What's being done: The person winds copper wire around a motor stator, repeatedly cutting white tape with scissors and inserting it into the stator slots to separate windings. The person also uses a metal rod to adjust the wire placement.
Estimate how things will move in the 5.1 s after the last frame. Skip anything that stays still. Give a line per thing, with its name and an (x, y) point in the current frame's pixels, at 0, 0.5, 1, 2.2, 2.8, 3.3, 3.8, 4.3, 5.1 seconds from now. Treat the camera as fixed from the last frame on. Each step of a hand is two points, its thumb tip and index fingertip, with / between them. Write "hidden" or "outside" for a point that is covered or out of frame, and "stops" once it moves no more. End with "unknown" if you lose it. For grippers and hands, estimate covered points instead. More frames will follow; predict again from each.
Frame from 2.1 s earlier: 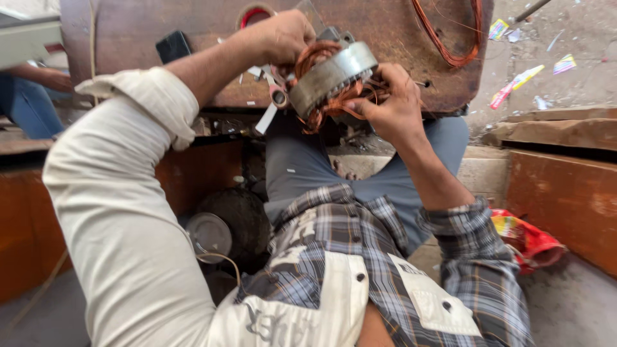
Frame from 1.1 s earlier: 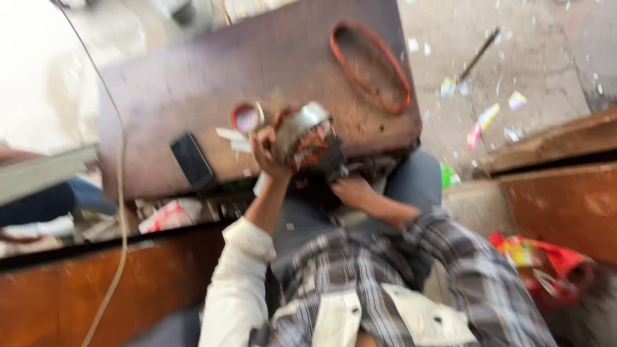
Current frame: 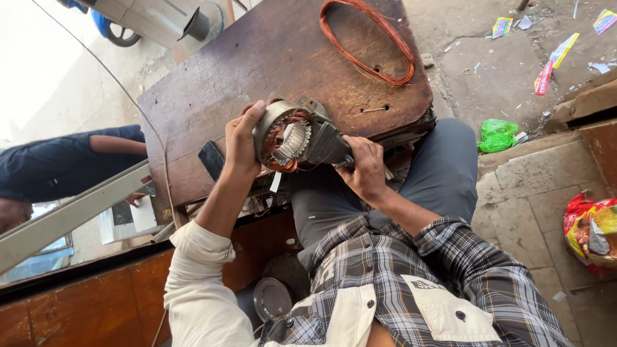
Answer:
metal motor stator with copper windings: (286, 137) (283, 135) (279, 143) (263, 161) (302, 160) (277, 156) stops
metal vise handle rod: (347, 161) (336, 165) (350, 149) (316, 191) (344, 194) (334, 195) (322, 196) stops
left hand: (257, 105)/(273, 112) (259, 107)/(271, 123) (267, 111)/(276, 135) (243, 127)/(260, 138) (291, 127)/(301, 132) (260, 170)/(279, 149) (287, 188)/(292, 158) (290, 191)/(295, 161) (287, 254)/(279, 246)
right hand: (333, 162)/(345, 136) (330, 191)/(350, 152) (342, 149)/(355, 133) (330, 177)/(313, 193) (357, 174)/(337, 194) (302, 205)/(308, 185) (299, 192)/(306, 181) (315, 194)/(316, 185) (289, 210)/(278, 198)

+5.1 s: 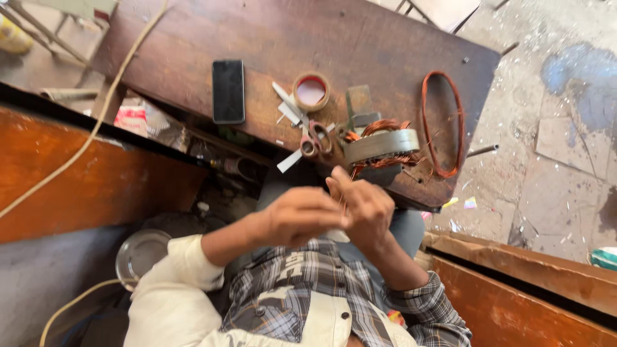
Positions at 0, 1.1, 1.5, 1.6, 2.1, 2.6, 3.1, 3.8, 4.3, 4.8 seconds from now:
oval copper wire coil: (443, 124) (443, 124) (443, 124) (443, 124) (438, 112) (466, 120) (472, 277) (457, 275) (438, 268) (429, 277)
left hand: (332, 226)/(344, 217) (333, 184)/(355, 168) (339, 185)/(356, 171) (339, 184)/(355, 169) (317, 162)/(324, 154) (366, 244)/(370, 232) (409, 255)/(404, 220) (465, 271)/(469, 268) (429, 300)/(441, 299) (399, 314)/(420, 285)
right hand: (333, 184)/(342, 169) (355, 195)/(363, 183) (354, 188)/(360, 178) (354, 189)/(360, 179) (451, 123)/(454, 124) (476, 136)/(477, 133) (469, 264)/(474, 258) (465, 307)/(454, 287) (436, 282)/(490, 285) (434, 303)/(445, 291)

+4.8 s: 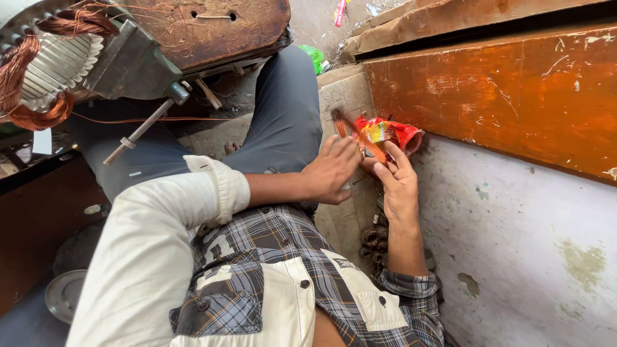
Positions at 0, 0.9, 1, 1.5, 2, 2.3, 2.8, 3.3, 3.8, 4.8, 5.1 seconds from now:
oval copper wire coil: (362, 141) (339, 153) (335, 148) (305, 158) (289, 156) (281, 150) (276, 167) (181, 204) (119, 132) (176, 164) (178, 159)
left hand: (351, 193)/(359, 153) (339, 116)/(350, 122) (325, 112)/(338, 114) (282, 144)/(284, 157) (271, 137)/(275, 151) (263, 135)/(267, 149) (260, 189)/(264, 185) outside (129, 98)/(153, 21) (137, 65)/(138, 39) (137, 55)/(139, 36)
right hand: (376, 166)/(384, 143) (345, 203)/(363, 167) (338, 204)/(352, 173) (330, 186)/(325, 161) (266, 197)/(259, 185) (286, 174)/(290, 154) (261, 233)/(236, 180) (200, 202)/(219, 159) (155, 158)/(180, 92) (180, 96)/(172, 79) (186, 94)/(180, 80)

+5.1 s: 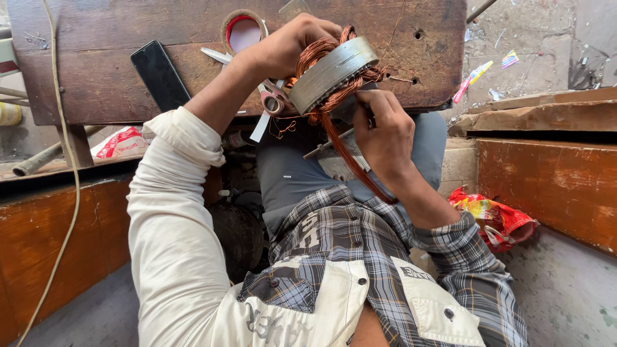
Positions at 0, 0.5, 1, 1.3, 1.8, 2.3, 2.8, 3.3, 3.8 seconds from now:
oval copper wire coil: (349, 141) (340, 132) (335, 120) (335, 120) (324, 99) (325, 90) (324, 95) (280, 104) (283, 126)
left hand: (334, 69)/(342, 57) (324, 68)/(334, 47) (325, 60)/(330, 47) (326, 65)/(327, 52) (309, 34)/(309, 21) (321, 38)/(328, 9) (326, 51)/(336, 30) (339, 37)/(346, 16) (247, 70)/(246, 47)
right hand: (358, 101)/(361, 90) (349, 102)/(353, 88) (351, 94)/(355, 85) (349, 97)/(353, 86) (360, 98)/(366, 80) (329, 140)/(341, 102) (329, 133)/(328, 118) (283, 155)/(274, 142) (327, 196)/(323, 188)

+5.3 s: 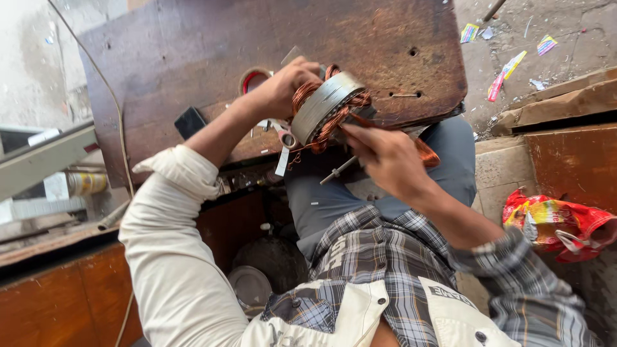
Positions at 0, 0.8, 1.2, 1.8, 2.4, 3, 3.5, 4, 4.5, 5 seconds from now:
oval copper wire coil: (371, 133) (392, 139) (382, 139) (383, 139) (383, 141) (388, 142) (388, 141) (388, 140) (380, 142) (380, 142)
left hand: (321, 110)/(322, 102) (320, 114)/(329, 104) (318, 114)/(330, 104) (323, 110)/(329, 102) (313, 114)/(326, 90) (308, 106)/(307, 94) (302, 105)/(298, 94) (310, 112)/(307, 98) (312, 113)/(310, 101) (312, 115)/(312, 100)
right hand: (353, 144)/(349, 128) (346, 140)/(350, 133) (347, 137)/(351, 133) (343, 140)/(347, 135) (345, 140)/(349, 136) (346, 138)/(351, 134) (344, 139)/(349, 129) (346, 139)/(349, 133) (348, 147)/(361, 123) (347, 147)/(355, 126)

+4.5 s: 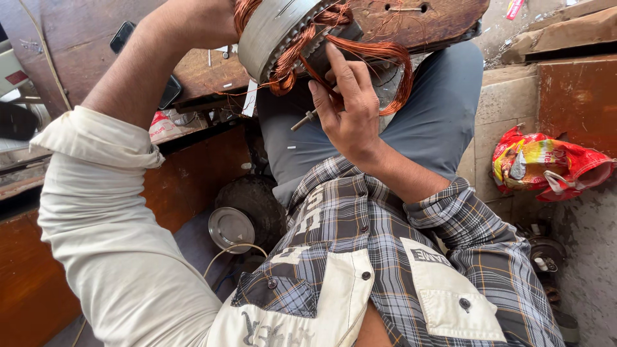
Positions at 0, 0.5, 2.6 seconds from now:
oval copper wire coil: (359, 71) (358, 72) (376, 67)
right hand: (313, 83)/(327, 46) (311, 83)/(320, 51) (316, 65)/(322, 59)

